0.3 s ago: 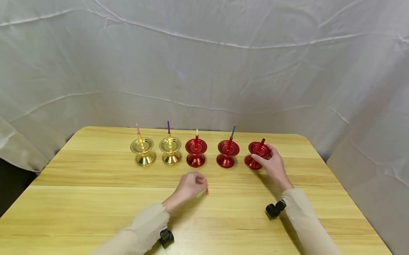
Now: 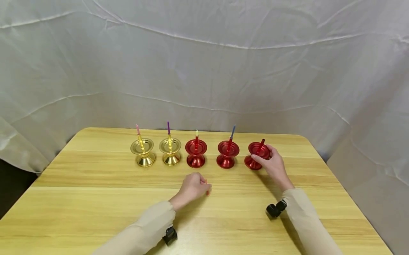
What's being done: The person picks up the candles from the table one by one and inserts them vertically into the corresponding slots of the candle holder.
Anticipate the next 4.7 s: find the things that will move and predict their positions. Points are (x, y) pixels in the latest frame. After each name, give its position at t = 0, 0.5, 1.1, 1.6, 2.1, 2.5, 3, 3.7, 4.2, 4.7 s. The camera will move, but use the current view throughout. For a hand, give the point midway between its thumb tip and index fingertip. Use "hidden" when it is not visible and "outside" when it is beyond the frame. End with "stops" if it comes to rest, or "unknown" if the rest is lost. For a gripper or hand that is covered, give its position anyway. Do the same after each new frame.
thin red-orange candle: (208, 189) (209, 182) (221, 167) (244, 153) (263, 136) (265, 132) (266, 134) (265, 136) stops
left hand: (209, 189) (208, 186) (225, 165) (247, 150) (265, 135) (267, 131) (269, 132) (267, 134) (263, 140) unknown

